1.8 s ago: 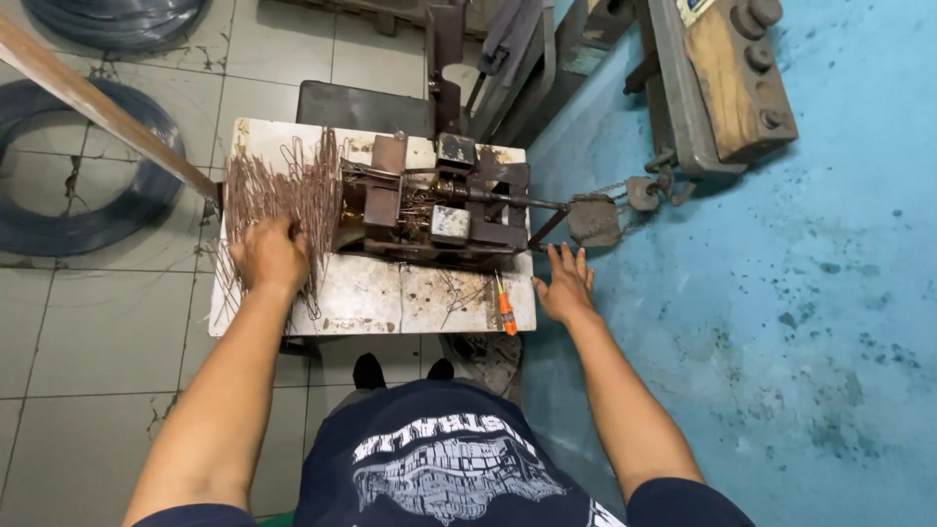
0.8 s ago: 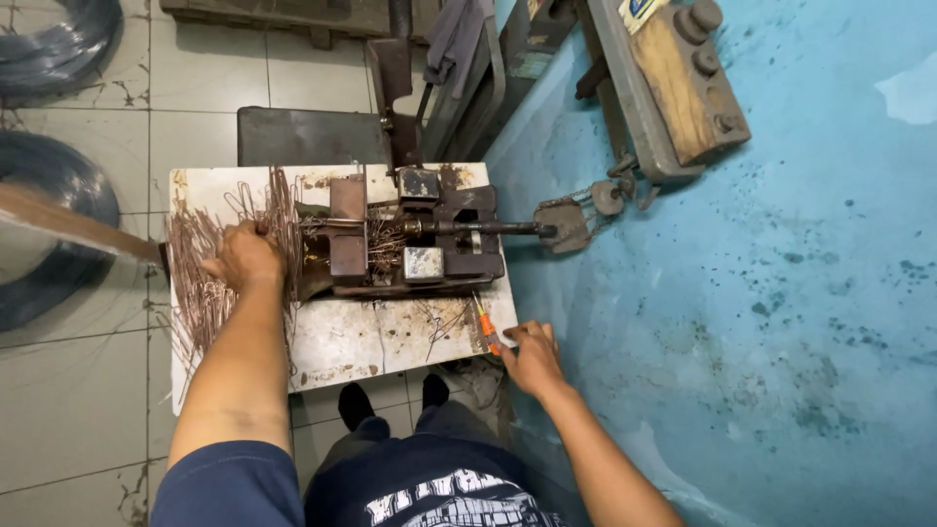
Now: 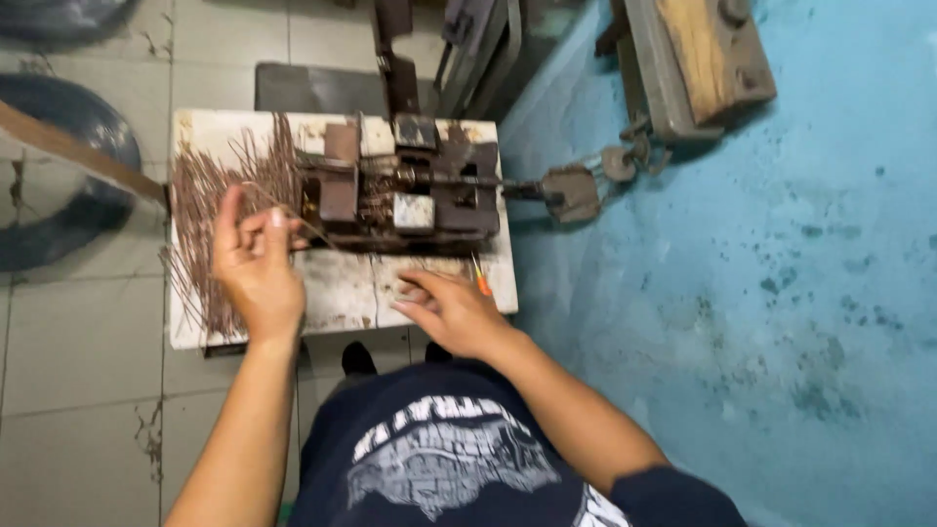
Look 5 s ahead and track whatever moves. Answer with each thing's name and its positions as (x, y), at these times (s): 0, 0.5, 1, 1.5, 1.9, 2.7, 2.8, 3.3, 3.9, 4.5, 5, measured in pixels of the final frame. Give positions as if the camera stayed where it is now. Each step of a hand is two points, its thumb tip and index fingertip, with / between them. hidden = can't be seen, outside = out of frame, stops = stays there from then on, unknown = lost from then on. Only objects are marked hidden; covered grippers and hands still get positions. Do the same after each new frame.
black metal crank handle: (524, 190) (524, 190) (524, 190) (524, 190) (524, 190) (531, 190) (518, 196) (511, 197) (505, 211) (503, 207) (516, 232)
hinged metal clamp lever with black handle: (392, 22) (392, 22) (392, 22) (392, 22) (392, 22) (392, 22) (392, 22) (392, 22) (392, 22) (408, 40) (419, 195)
looped copper wire: (290, 214) (368, 253) (384, 180) (384, 180) (387, 181) hidden hidden hidden hidden hidden hidden
left hand: (276, 215)/(234, 187) (336, 255)/(294, 243) (333, 207)/(330, 173) (366, 211)/(361, 175) (371, 207)/(367, 176) (358, 185)/(365, 181) (358, 185)/(366, 179) (351, 192)/(366, 153) (388, 135)/(358, 99) (459, 30)/(434, 34) (464, 305)/(453, 295)
right hand: (401, 308)/(399, 279) (434, 273)/(431, 264) (451, 181)/(447, 183) (434, 181)/(432, 182) (432, 187)/(430, 186) (530, 199)/(545, 180) (528, 200)/(539, 180) (502, 202)/(508, 208) (492, 259)/(502, 226) (497, 272)/(500, 231) (546, 308)/(529, 276)

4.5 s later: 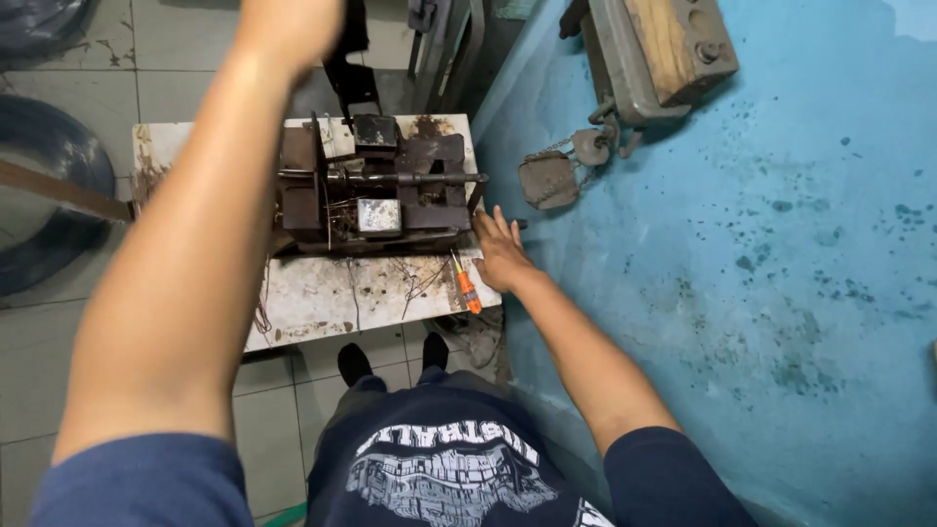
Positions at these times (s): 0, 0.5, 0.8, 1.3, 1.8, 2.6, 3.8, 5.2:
black metal crank handle: (477, 198) (480, 224) (491, 138) (476, 190) (467, 218) (479, 176) (486, 190) (489, 192)
hinged metal clamp lever with black handle: (348, 37) (379, 194) (372, 195) (373, 199) (376, 200) (383, 195) stops
left hand: (393, 24)/(369, 30) (434, 304)/(422, 294) (430, 307)/(414, 315) (425, 299)/(416, 305) (424, 294)/(417, 302) (326, 207)/(322, 164) (323, 244)/(312, 235) (325, 219)/(317, 173)
right hand: (475, 264)/(477, 222) (521, 299)/(502, 267) (544, 114)/(548, 87) (477, 233)/(480, 226) (509, 285)/(512, 276) (541, 221)/(525, 206) (540, 240)/(527, 227) (540, 251)/(525, 238)

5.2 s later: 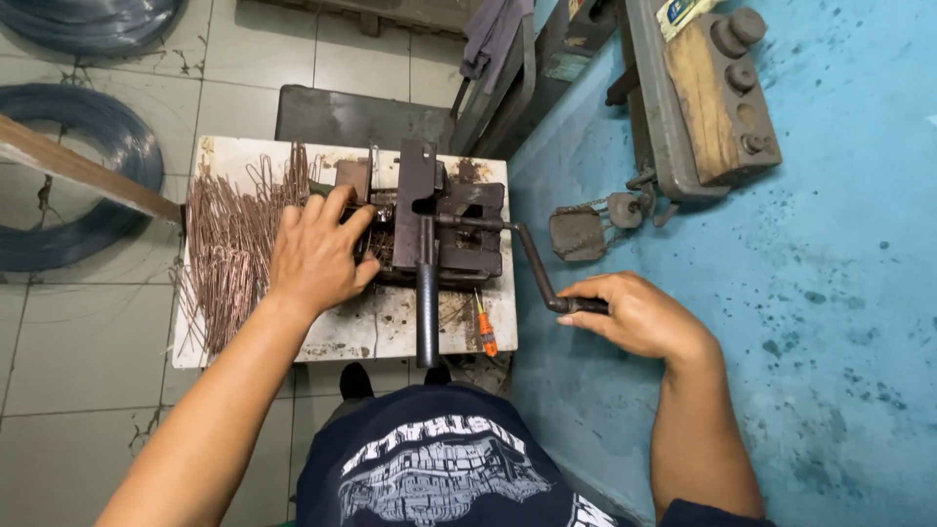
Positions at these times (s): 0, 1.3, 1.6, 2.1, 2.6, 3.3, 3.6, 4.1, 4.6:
black metal crank handle: (534, 263) (536, 259) (536, 252) (539, 243) (528, 176) (528, 270) (529, 173) (519, 277) (509, 206)
left hand: (366, 256)/(365, 213) (364, 259)/(356, 249) (371, 274)/(362, 273) (367, 290)/(365, 261) (454, 363)/(439, 350) (452, 356)/(437, 349) stops
right hand: (570, 319)/(556, 303) (570, 308)/(560, 290) (575, 294)/(564, 276) (578, 276)/(569, 260) (549, 132)/(550, 118) (560, 338)/(554, 316) (550, 133)/(547, 115) (536, 347)/(543, 338) (503, 195)/(508, 190)

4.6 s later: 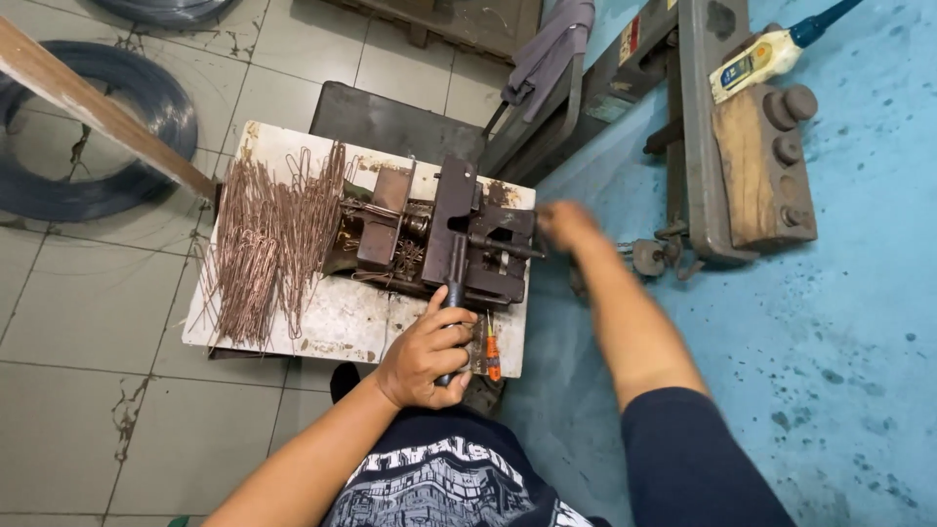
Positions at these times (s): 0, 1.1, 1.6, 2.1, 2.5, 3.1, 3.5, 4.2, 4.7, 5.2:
black metal crank handle: (537, 234) (535, 243) (546, 296) (578, 310) (566, 312) (557, 303) (556, 304) (555, 304) (549, 280) (550, 287)
hinged metal clamp lever with black handle: (454, 259) (457, 260) (461, 250) (509, 169) (496, 71) (471, 79) stops
left hand: (472, 377)/(461, 364) (476, 377)/(461, 365) (484, 364)/(468, 357) (562, 146)/(526, 143) (522, 54)/outside (441, 185)/(452, 164) (419, 216)/(418, 225) (423, 224)/(421, 219) (366, 255)/(354, 232) (398, 252)/(401, 254)
right hand: (534, 223)/(539, 219) (534, 237)/(530, 225) (534, 344)/(551, 379) (594, 322)/(640, 360) (567, 338)/(597, 371) (553, 327)/(555, 347) (553, 328)/(551, 340) (551, 329)/(550, 344) (540, 307)/(548, 294) (545, 319)/(550, 304)

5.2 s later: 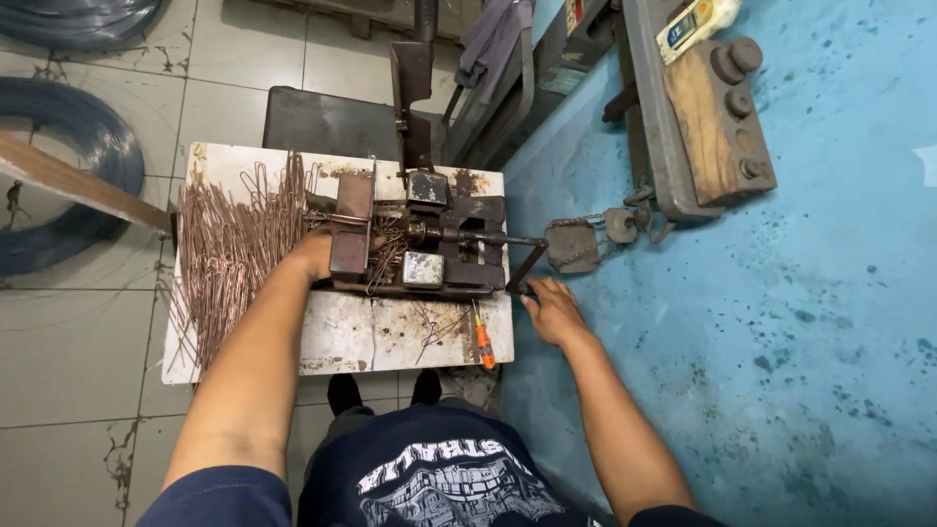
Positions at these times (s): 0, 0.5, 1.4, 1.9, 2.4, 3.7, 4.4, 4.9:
black metal crank handle: (526, 265) (526, 262) (523, 249) stops
left hand: (364, 253)/(369, 255) (333, 251)/(322, 213) (350, 252)/(337, 241) (333, 262)/(328, 260) (341, 238)/(327, 238) (333, 250)/(318, 221) (309, 248)/(299, 238) (319, 242)/(311, 222)
right hand: (525, 298)/(528, 282) (523, 297)/(526, 281) (510, 280)/(530, 260) (510, 263)/(542, 253) (390, 346)/(386, 317) (354, 299)/(366, 281) (361, 301)/(369, 277) (365, 303)/(373, 284)

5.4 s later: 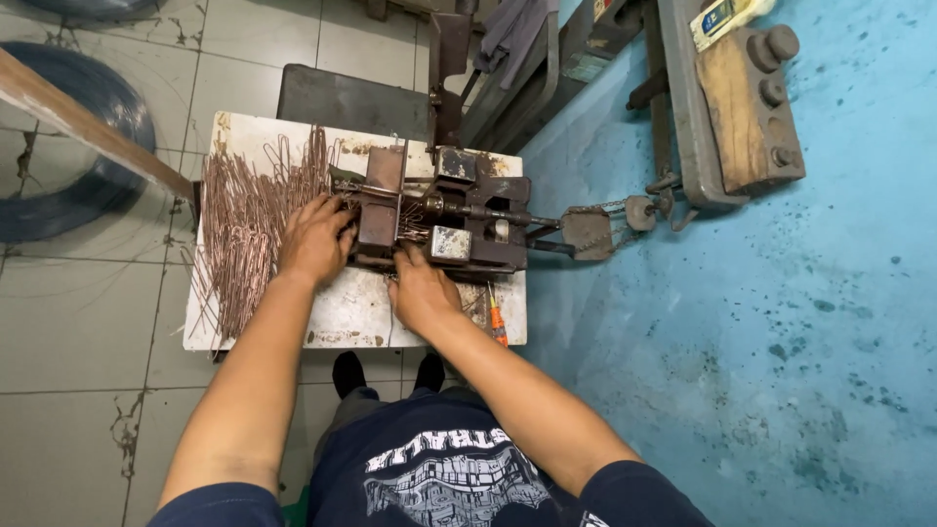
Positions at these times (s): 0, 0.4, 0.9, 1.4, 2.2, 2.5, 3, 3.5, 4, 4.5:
looped copper wire: hidden hidden hidden hidden (386, 255) (425, 243) (431, 200) (427, 209) (416, 201) (419, 200)
left hand: (351, 234)/(350, 219) (317, 223)/(324, 207) (260, 262)/(256, 250) (259, 241)/(256, 237) (342, 218)/(340, 219) (374, 226)/(367, 230) (385, 220)/(383, 204) (421, 238)/(412, 204) (411, 227)/(408, 207) (406, 227)/(404, 202)
right hand: (390, 286)/(396, 262) (392, 290)/(394, 260) (406, 308)/(400, 297) (418, 301)/(412, 284) (447, 306)/(438, 268) (485, 265)/(477, 259) (503, 213)/(495, 214) (477, 217)/(471, 217) (412, 300)/(414, 284) (540, 243)/(545, 235)

